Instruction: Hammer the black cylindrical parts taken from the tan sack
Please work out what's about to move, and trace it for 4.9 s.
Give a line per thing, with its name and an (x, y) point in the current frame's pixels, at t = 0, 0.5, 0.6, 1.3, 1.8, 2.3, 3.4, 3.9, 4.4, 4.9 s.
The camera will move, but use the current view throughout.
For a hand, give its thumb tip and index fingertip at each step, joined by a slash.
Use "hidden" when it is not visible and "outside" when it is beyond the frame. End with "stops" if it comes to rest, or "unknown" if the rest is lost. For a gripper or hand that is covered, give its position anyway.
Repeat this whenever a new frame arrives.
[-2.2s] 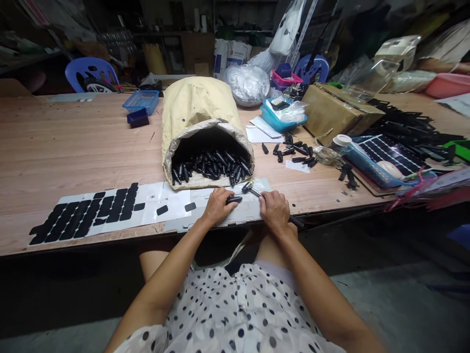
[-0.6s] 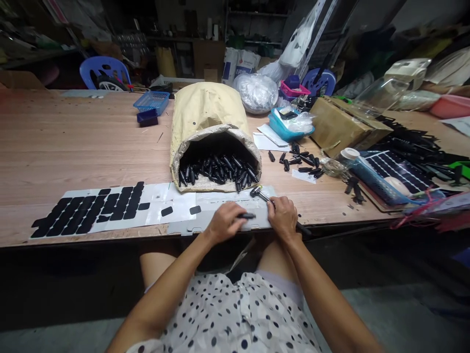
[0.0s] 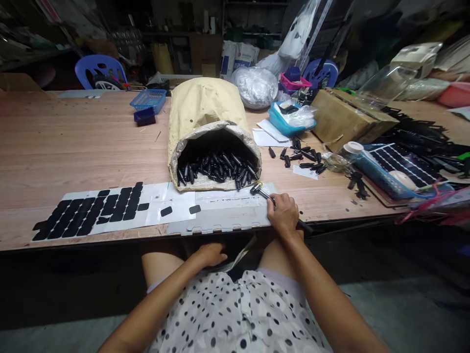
small mallet with yellow tip and black handle: (267, 197) (266, 196) (266, 196) (266, 196) (259, 205) (251, 209) (266, 198) stops
left hand: (228, 256)/(227, 252) (222, 172)/(214, 181) (218, 176)/(213, 183) (238, 208)/(237, 202) (237, 207)/(237, 203) (237, 207)/(238, 205) (215, 244)/(218, 235) (247, 188)/(243, 192) (232, 192)/(233, 192) (238, 206)/(238, 202)
right hand: (270, 200)/(269, 198) (269, 200)/(267, 198) (269, 200)/(267, 198) (269, 199)/(267, 197) (262, 208)/(256, 208) (255, 211)/(249, 212) (269, 202)/(268, 200) stops

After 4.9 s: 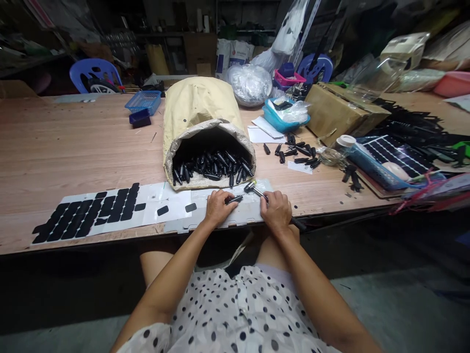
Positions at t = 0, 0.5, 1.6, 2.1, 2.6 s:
right hand: (263, 197)/(262, 195) (261, 203)/(256, 204) (267, 196)/(266, 195) stops

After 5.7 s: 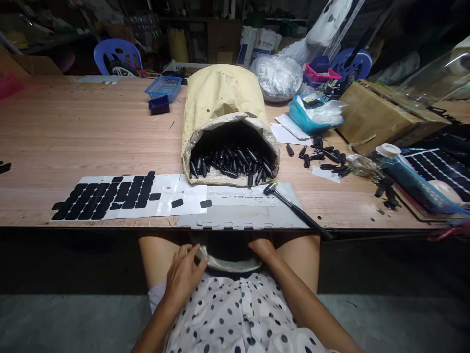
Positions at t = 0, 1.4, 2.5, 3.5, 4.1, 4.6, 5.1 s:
small mallet with yellow tip and black handle: (292, 207) (288, 206) (274, 215) (291, 201) (291, 200) (291, 202) (280, 205)
black cylindrical part: hidden hidden hidden hidden (204, 167) (246, 197) (248, 200)
left hand: (204, 254)/(202, 246) (251, 206)/(253, 201) (253, 205)/(256, 201) (235, 245)/(238, 235) (206, 172)/(201, 174) (240, 202)/(240, 201) (244, 202)/(246, 199)

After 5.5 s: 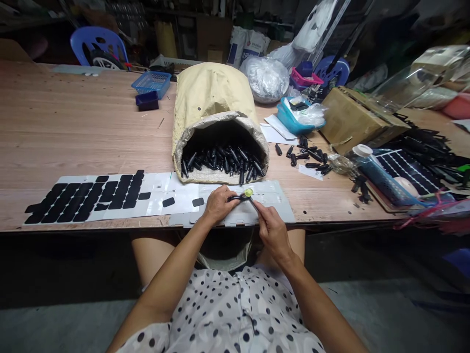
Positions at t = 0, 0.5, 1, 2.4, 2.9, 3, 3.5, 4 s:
small mallet with yellow tip and black handle: (256, 207) (261, 202) (275, 196) stops
black cylindrical part: (236, 198) (242, 197) (241, 199) (240, 275) hidden hidden hidden hidden
left hand: (237, 200)/(239, 197) (238, 201)/(239, 198) (236, 202)/(237, 200) (240, 273)/(233, 270) (216, 223)/(215, 228) unknown
right hand: (260, 213)/(251, 202) (265, 208)/(257, 198) (278, 199)/(274, 193) stops

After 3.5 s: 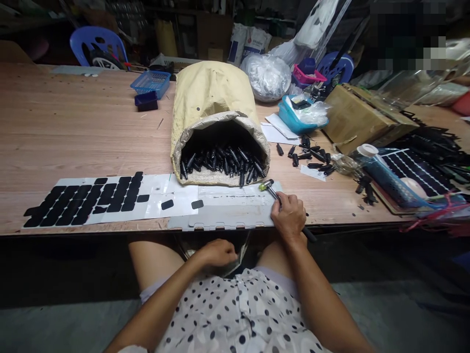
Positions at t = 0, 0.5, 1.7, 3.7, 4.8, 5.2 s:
small mallet with yellow tip and black handle: (275, 196) (273, 196) (256, 206) (270, 195) stops
left hand: (237, 249)/(233, 256) (246, 180)/(237, 182) (238, 201)/(239, 201) (219, 241)/(216, 238) (231, 201)/(231, 198) (232, 201)/(232, 197)
right hand: (277, 201)/(276, 194) (276, 201)/(274, 194) (261, 211)/(253, 202) (274, 199)/(271, 194) (272, 198)/(269, 193) (269, 201)/(264, 195)

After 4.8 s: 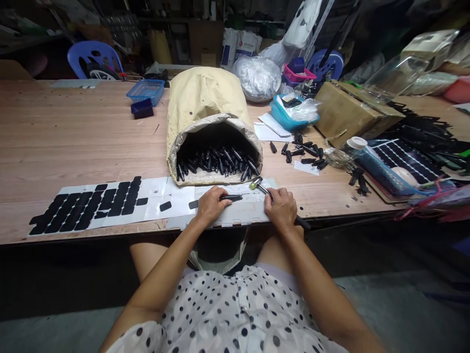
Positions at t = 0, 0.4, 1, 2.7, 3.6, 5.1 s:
small mallet with yellow tip and black handle: (265, 192) (263, 193) (252, 202) (266, 196) (263, 196) (252, 206)
right hand: (269, 195)/(266, 190) (266, 198)/(260, 193) (254, 207)/(245, 197) (268, 199)/(265, 194) (266, 199)/(263, 193) (254, 213)/(244, 202)

